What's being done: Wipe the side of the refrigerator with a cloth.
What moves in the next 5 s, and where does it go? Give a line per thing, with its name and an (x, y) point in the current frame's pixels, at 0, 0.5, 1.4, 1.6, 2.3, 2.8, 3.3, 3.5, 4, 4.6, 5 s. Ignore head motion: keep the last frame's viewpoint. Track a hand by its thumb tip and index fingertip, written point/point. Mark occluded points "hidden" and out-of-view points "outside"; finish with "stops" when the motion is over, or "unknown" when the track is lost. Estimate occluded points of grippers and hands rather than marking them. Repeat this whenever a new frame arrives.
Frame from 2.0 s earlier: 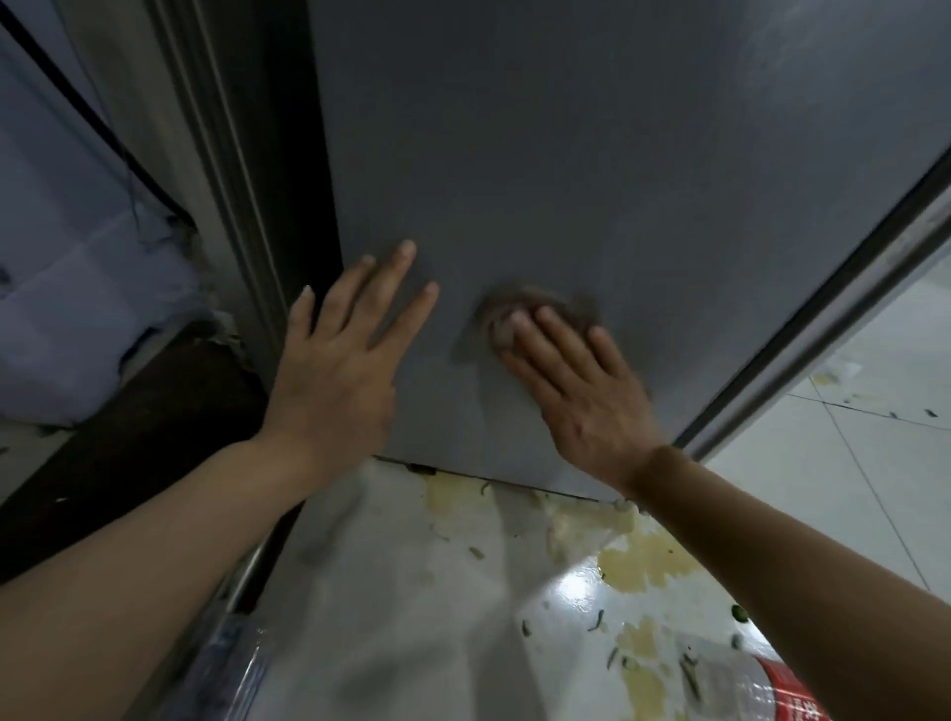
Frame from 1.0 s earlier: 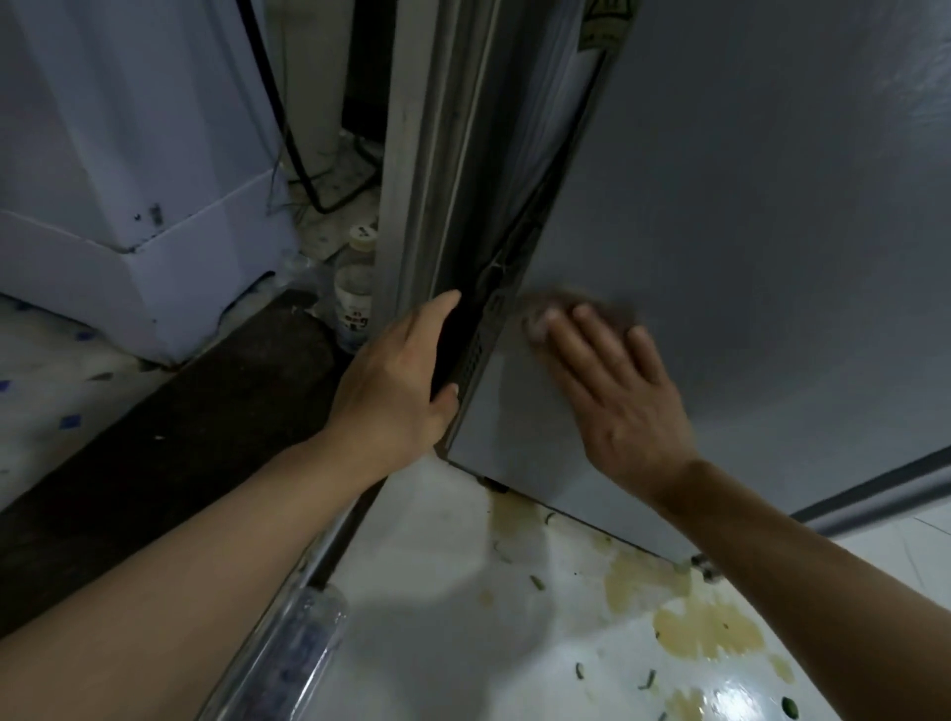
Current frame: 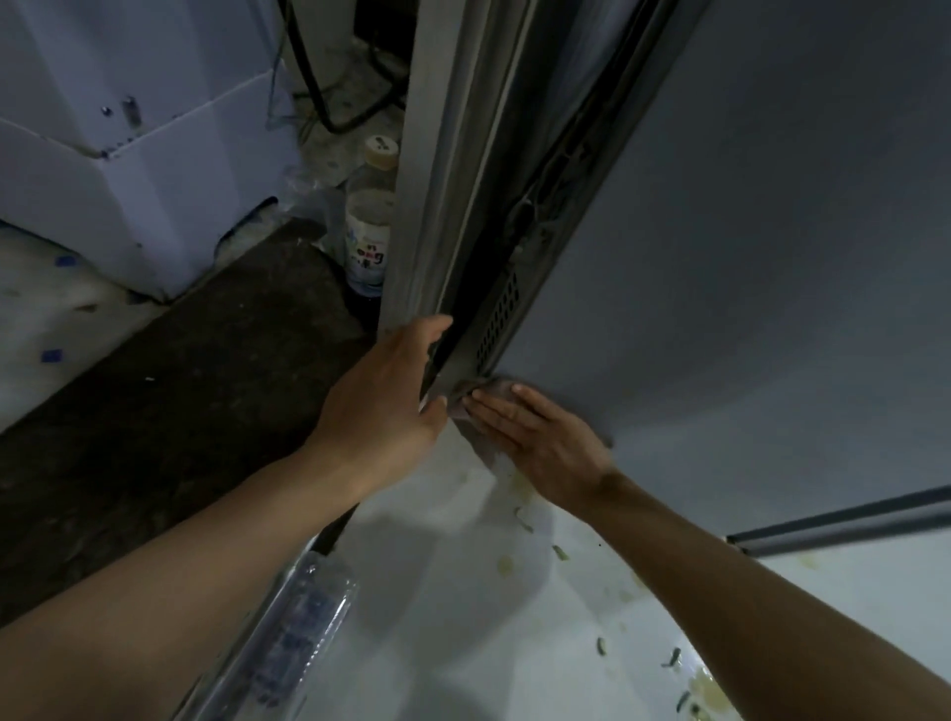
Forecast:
brown cloth: (483, 398) (566, 420) (844, 447) (775, 469) (804, 505) (746, 536) (652, 501) (725, 537) (608, 474) (606, 471) (463, 410)
left hand: (447, 393)/(450, 307) (522, 414)/(522, 298) (597, 480)/(641, 385) (606, 499)/(655, 404) (589, 496)/(651, 412) (563, 492)/(619, 407) (526, 497)/(580, 411) (536, 496)/(583, 408) (497, 449)/(499, 343) (475, 449)/(491, 346) (447, 439)/(464, 345)
right hand: (507, 445)/(461, 410) (593, 476)/(554, 441) (858, 483)/(821, 444) (798, 509)/(757, 485) (826, 550)/(792, 514) (778, 572)/(733, 546) (668, 542)/(652, 525) (754, 591)/(725, 563) (615, 505)/(599, 487) (634, 501)/(595, 466) (474, 447)/(456, 426)

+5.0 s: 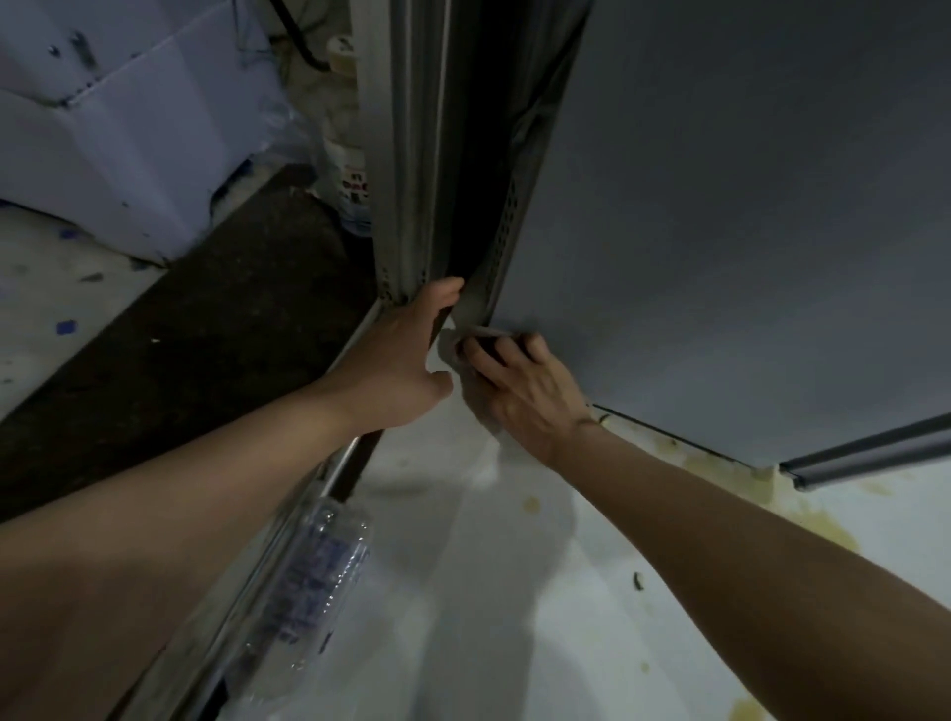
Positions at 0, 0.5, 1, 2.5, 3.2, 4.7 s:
brown cloth: (473, 346) (563, 384) (742, 450) (843, 437) outside hidden
left hand: (454, 376)/(464, 272) (515, 393)/(521, 278) (592, 416)/(609, 324) outside unknown
right hand: (485, 383)/(468, 365) (602, 428)/(558, 415) (801, 501)/(763, 464) (936, 455)/outside outside unknown

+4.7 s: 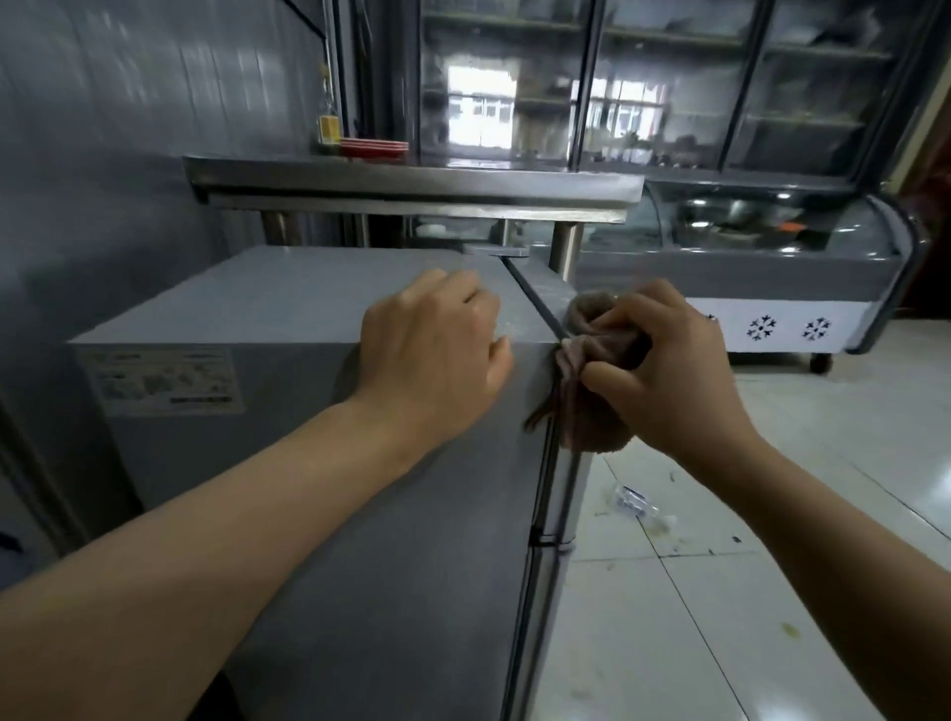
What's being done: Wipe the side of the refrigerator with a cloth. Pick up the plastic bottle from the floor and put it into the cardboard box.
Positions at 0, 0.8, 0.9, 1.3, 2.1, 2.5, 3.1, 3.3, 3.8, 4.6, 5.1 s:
brown cloth: (594, 372) (661, 336) (677, 294) (626, 189) (519, 168) (532, 164) stops
left hand: (495, 332)/(469, 336) (499, 255)/(504, 245) (525, 180)/(519, 174) (496, 43)/(494, 50) (430, 123)/(427, 115) (393, 97)/(398, 98) (9, 446)/(112, 332) unknown
right hand: (576, 358)/(584, 329) (717, 218)/(678, 206) (741, 157)/(701, 152) (680, 45)/(666, 48) (511, 124)/(513, 105) (484, 117)/(480, 102) (579, 376)/(464, 273) outside/(414, 578) outside outside outside

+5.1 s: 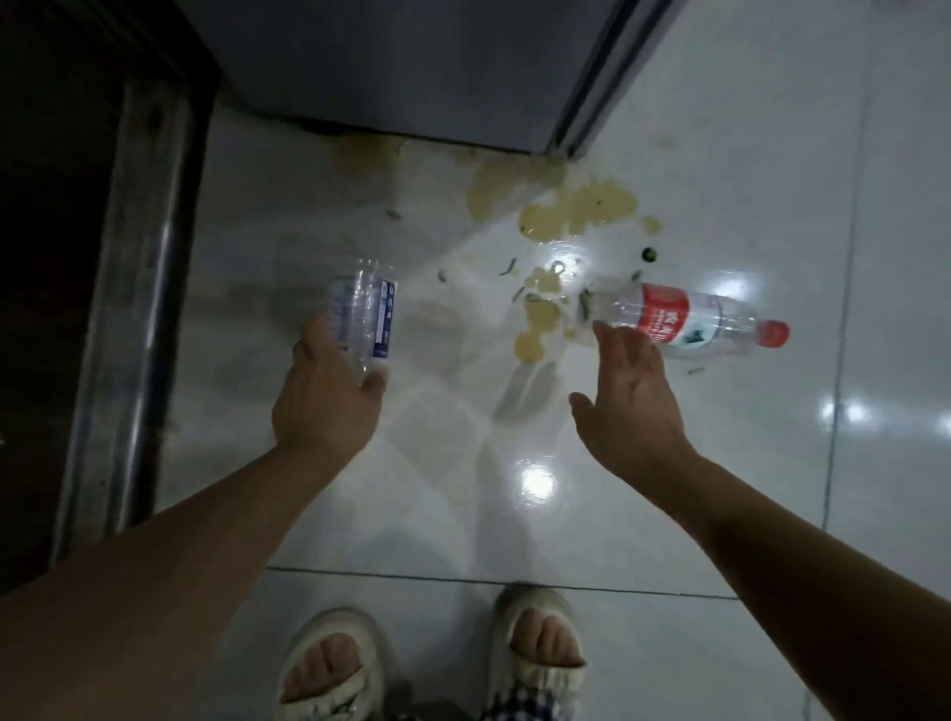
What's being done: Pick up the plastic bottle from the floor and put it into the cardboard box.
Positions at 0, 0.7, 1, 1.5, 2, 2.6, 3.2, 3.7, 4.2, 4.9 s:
clear bottle with red label and red cap: (684, 320) (682, 338) (802, 378) hidden hidden hidden outside outside outside outside
clear bottle with blue label: (361, 320) (542, 309) (605, 303) hidden hidden hidden outside outside stops
left hand: (378, 366)/(323, 318) (553, 353)/(515, 298) (607, 364)/(577, 275) unknown
right hand: (574, 394)/(598, 317) (683, 347)/(699, 294) (766, 409)/(825, 368) unknown

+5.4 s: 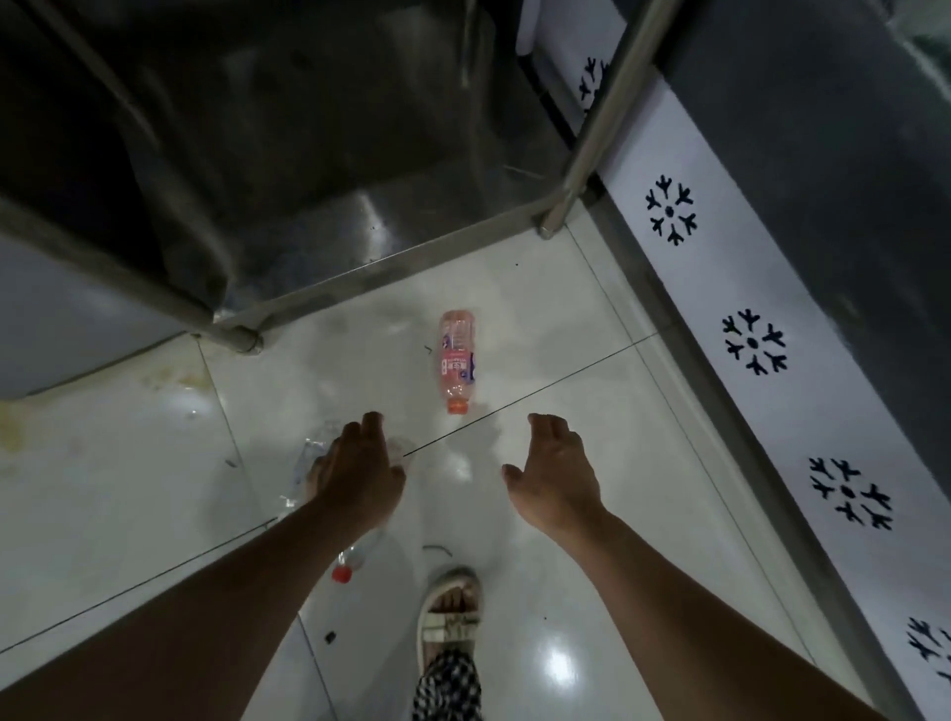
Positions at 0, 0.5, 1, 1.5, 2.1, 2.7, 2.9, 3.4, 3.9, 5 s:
clear bottle with red label and red cap: (351, 556) (351, 556) (351, 556) (351, 556) (374, 515) (324, 555) (207, 606) hidden hidden hidden
pink plastic bottle: (456, 361) (456, 361) (459, 357) (450, 364) (426, 403) (408, 412) (363, 412) (196, 286) hidden hidden
left hand: (398, 459)/(381, 411) (382, 460)/(363, 435) (405, 467)/(373, 445) (397, 494)/(364, 478) (391, 508)/(360, 494) (370, 530)/(307, 519) (298, 560)/(216, 561) outside unknown
right hand: (507, 459)/(531, 413) (486, 394)/(504, 357) (446, 379)/(473, 337) (436, 390)/(459, 342) (422, 436)/(419, 378) (402, 451)/(381, 375) (348, 470)/(313, 363) unknown

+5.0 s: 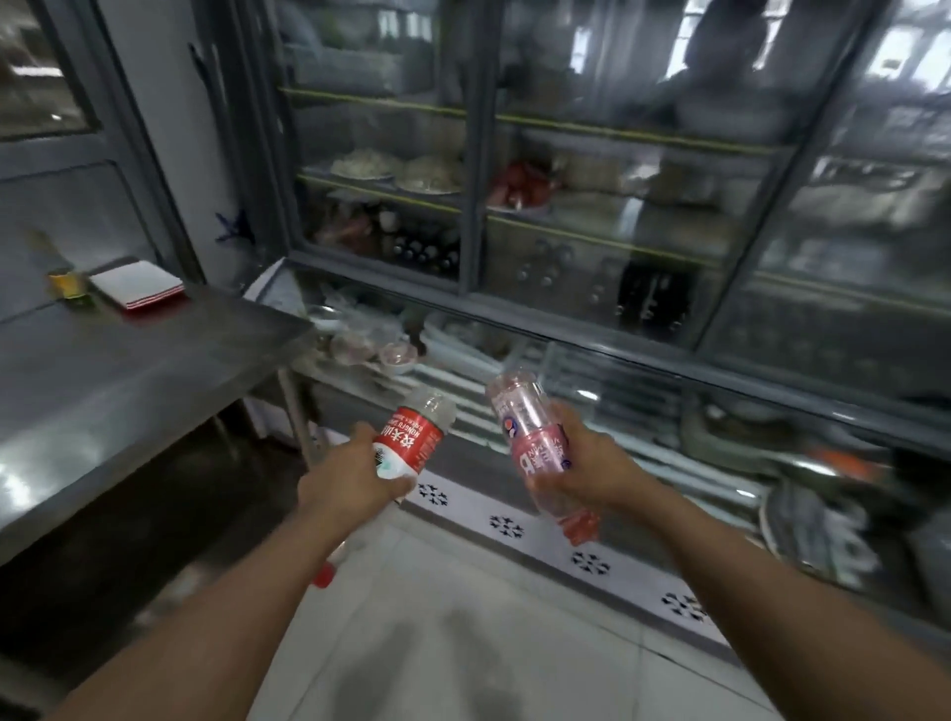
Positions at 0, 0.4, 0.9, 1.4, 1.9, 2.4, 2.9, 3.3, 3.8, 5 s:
clear bottle with red label and red cap: (389, 468) (783, 624) outside outside outside outside outside outside outside outside
pink plastic bottle: (541, 453) outside hidden hidden outside outside outside outside outside outside
left hand: (418, 477)/(377, 439) (752, 607)/(698, 522) outside outside outside outside outside outside outside outside
right hand: (529, 485)/(545, 398) outside unknown

